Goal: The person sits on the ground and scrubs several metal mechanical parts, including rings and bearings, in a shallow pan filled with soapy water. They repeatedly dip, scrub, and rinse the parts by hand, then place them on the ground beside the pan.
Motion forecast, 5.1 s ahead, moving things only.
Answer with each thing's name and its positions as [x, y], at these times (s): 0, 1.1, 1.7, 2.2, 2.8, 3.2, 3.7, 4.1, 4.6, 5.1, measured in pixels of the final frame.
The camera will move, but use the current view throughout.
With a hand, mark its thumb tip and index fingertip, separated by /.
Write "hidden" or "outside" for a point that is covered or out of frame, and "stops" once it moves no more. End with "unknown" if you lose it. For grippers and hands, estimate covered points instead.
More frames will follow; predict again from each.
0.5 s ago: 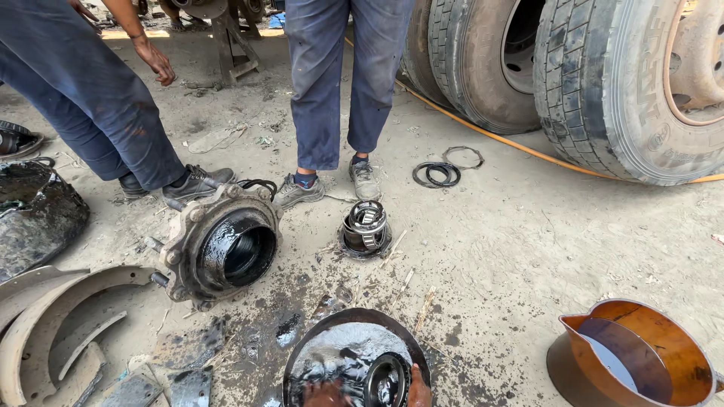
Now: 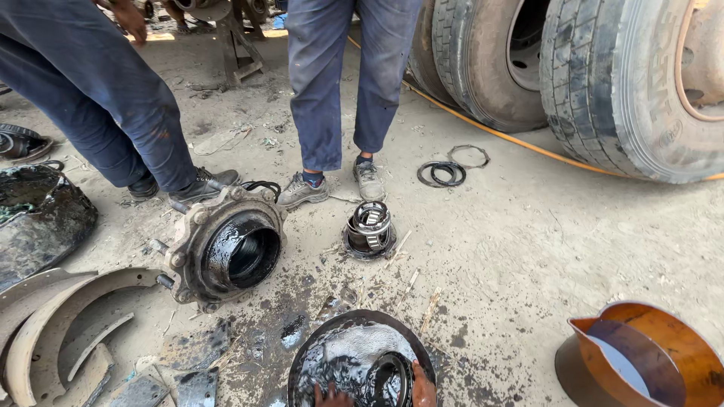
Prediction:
large steel tapered roller bearing: [389, 381] [393, 369] [388, 393] [378, 375] [363, 395] [348, 383] [367, 345] [380, 368] [366, 392] [265, 284]
left hand: [351, 395]/[336, 382] [399, 360]/[396, 358] [355, 398]/[355, 382] [381, 366]/[370, 359] [345, 406]/[344, 396] [347, 361]/[348, 365] [361, 353]/[351, 323] [371, 361]/[352, 353] [357, 383]/[354, 384] [249, 296]/[246, 291]
right hand: [398, 354]/[396, 362] [398, 356]/[400, 362] [392, 377]/[396, 381] [367, 374]/[365, 373] [354, 387]/[376, 379] outside/[344, 374] [405, 336]/[380, 349] [393, 331]/[395, 339] [378, 367]/[378, 372] [274, 283]/[288, 264]

